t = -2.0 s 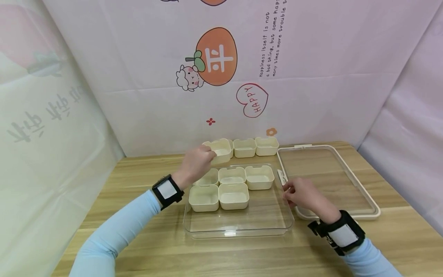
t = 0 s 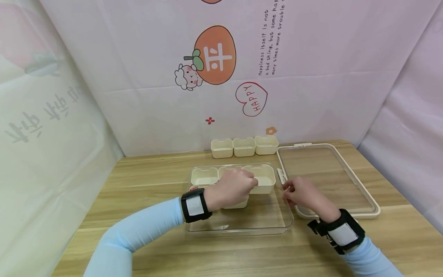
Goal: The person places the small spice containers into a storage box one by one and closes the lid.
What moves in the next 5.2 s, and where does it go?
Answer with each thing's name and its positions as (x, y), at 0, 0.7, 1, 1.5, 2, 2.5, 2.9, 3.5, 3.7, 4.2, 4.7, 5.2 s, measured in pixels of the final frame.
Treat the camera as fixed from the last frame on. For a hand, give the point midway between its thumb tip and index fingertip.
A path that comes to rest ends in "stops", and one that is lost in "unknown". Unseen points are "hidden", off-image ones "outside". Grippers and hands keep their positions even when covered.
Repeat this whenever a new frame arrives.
small cream spice container: (261, 181) (267, 188) (268, 190) (267, 193) stops
left hand: (249, 186) (259, 193) (261, 194) (260, 198) (260, 199) (261, 199) (262, 199) (263, 200) (264, 200) (256, 182) (247, 167) (237, 156)

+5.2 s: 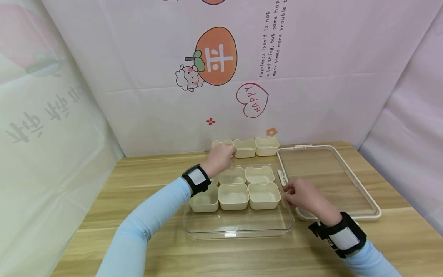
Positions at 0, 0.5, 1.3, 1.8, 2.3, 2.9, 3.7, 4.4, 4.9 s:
small cream spice container: (222, 145) (222, 145) (225, 149) (225, 149) (225, 149) (225, 148) (221, 144) (213, 148) (209, 156)
left hand: (238, 157) (229, 150) (222, 146) (225, 147) (225, 147) (226, 145) (218, 145) (208, 151) (206, 159)

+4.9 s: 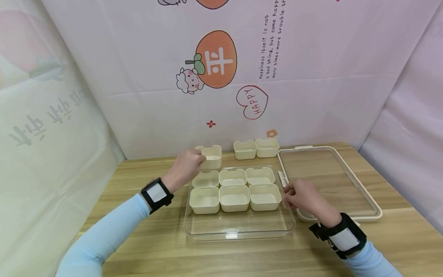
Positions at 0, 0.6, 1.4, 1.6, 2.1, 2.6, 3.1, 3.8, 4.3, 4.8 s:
small cream spice container: (210, 157) (210, 166) (209, 185) (210, 192) (209, 201) (211, 209) (212, 217) (210, 218) (207, 219) (204, 219)
left hand: (207, 161) (206, 171) (207, 194) (207, 200) (204, 210) (205, 219) (204, 228) (202, 231) (198, 232) (195, 232)

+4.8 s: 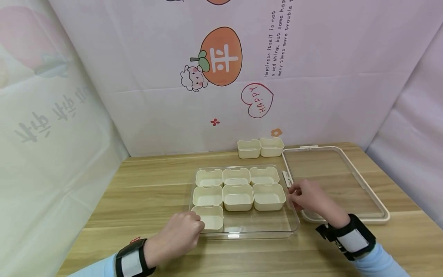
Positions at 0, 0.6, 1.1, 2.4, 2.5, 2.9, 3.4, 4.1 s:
left hand: (198, 231) (199, 231) (204, 229) (235, 164) (235, 162) (241, 152) (246, 149) (250, 148)

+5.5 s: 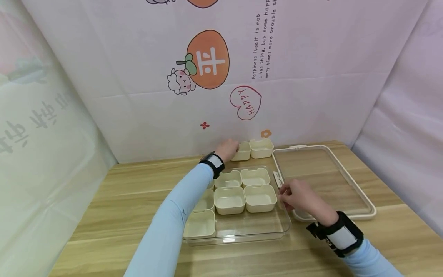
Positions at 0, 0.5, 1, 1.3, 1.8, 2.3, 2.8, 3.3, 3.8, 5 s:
small cream spice container: (241, 151) (240, 150) (241, 149) (242, 147) (242, 146) (239, 147) (234, 150) (232, 157) (229, 162) (228, 186)
left hand: (238, 151) (239, 150) (241, 148) (241, 148) (240, 147) (235, 149) (230, 153) (228, 160) (223, 167) (216, 196)

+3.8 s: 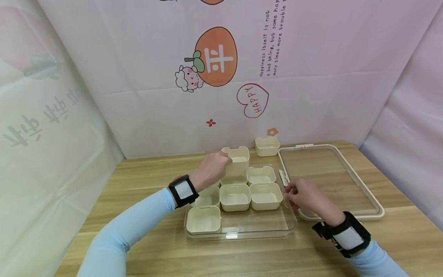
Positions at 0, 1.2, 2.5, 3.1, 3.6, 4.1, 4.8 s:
small cream spice container: (236, 159) (235, 184) (238, 214) stops
left hand: (229, 165) (222, 193) (220, 222) (226, 224) (229, 227) stops

